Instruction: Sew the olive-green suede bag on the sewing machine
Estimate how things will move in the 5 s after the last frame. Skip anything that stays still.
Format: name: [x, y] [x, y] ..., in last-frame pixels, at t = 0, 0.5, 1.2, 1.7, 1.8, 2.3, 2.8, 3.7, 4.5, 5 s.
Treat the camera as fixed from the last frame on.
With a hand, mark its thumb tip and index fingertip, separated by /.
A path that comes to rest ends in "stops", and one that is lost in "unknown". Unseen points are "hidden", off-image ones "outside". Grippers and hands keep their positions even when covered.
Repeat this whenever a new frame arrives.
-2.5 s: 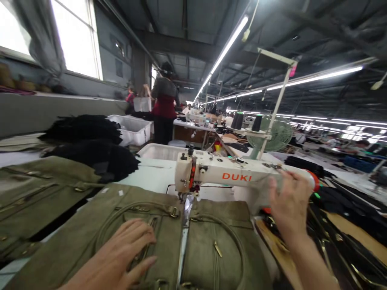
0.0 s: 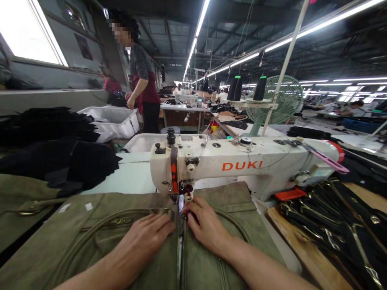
olive-green suede bag: [169, 248] [167, 252] [167, 256] [166, 261] [166, 261] [165, 255] [165, 240] [165, 232] [166, 226] [161, 274]
left hand: [163, 227]/[175, 231] [159, 233]/[174, 235] [158, 248]/[174, 251] [164, 257]/[171, 265] [163, 264]/[171, 272] [158, 245]/[166, 247] [166, 246]/[177, 219] [164, 248]/[175, 215] [168, 245]/[176, 214] [163, 281]/[174, 234]
right hand: [191, 215]/[182, 216] [192, 215]/[182, 217] [191, 216]/[182, 218] [191, 216]/[182, 217] [192, 216]/[182, 218] [188, 216]/[181, 213] [183, 221]/[172, 214] [183, 215]/[173, 209] [182, 215]/[174, 208] [188, 218]/[180, 205]

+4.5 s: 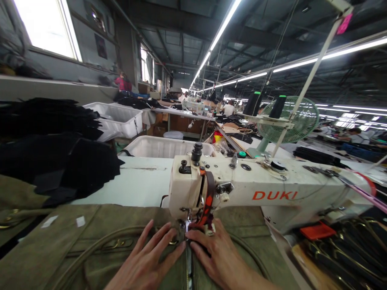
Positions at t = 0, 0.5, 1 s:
olive-green suede bag: [174, 262] outside outside
left hand: outside/[187, 246] outside/[185, 277] unknown
right hand: [193, 246]/[184, 236] [203, 255]/[193, 235] outside

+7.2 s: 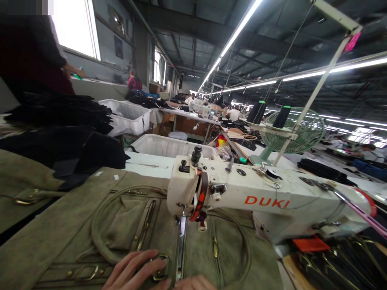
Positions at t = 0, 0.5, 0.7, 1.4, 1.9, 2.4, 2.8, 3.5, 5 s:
olive-green suede bag: hidden hidden hidden [163, 223] [162, 218] [162, 212] [161, 214] [162, 206] [162, 204]

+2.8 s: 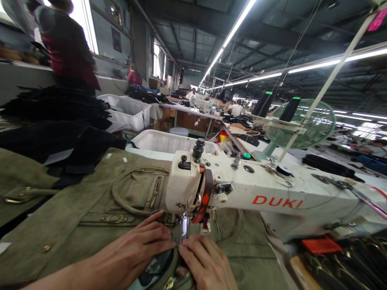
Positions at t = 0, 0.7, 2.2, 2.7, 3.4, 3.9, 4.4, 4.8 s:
olive-green suede bag: [160, 213] [161, 204] [162, 201] [159, 202] [153, 203] [158, 202] stops
left hand: [149, 245]/[177, 246] [160, 234]/[181, 235] unknown
right hand: [182, 266]/[180, 249] [180, 245]/[179, 237] [181, 246]/[179, 228] unknown

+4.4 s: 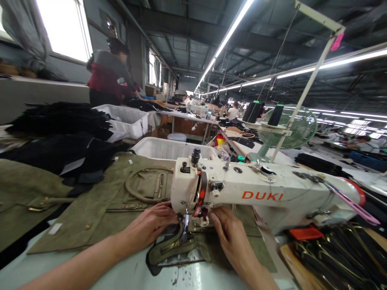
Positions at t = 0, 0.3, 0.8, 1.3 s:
right hand: [213, 216]/[208, 223] [206, 214]/[202, 223] [205, 213]/[200, 219] [206, 211]/[202, 221]

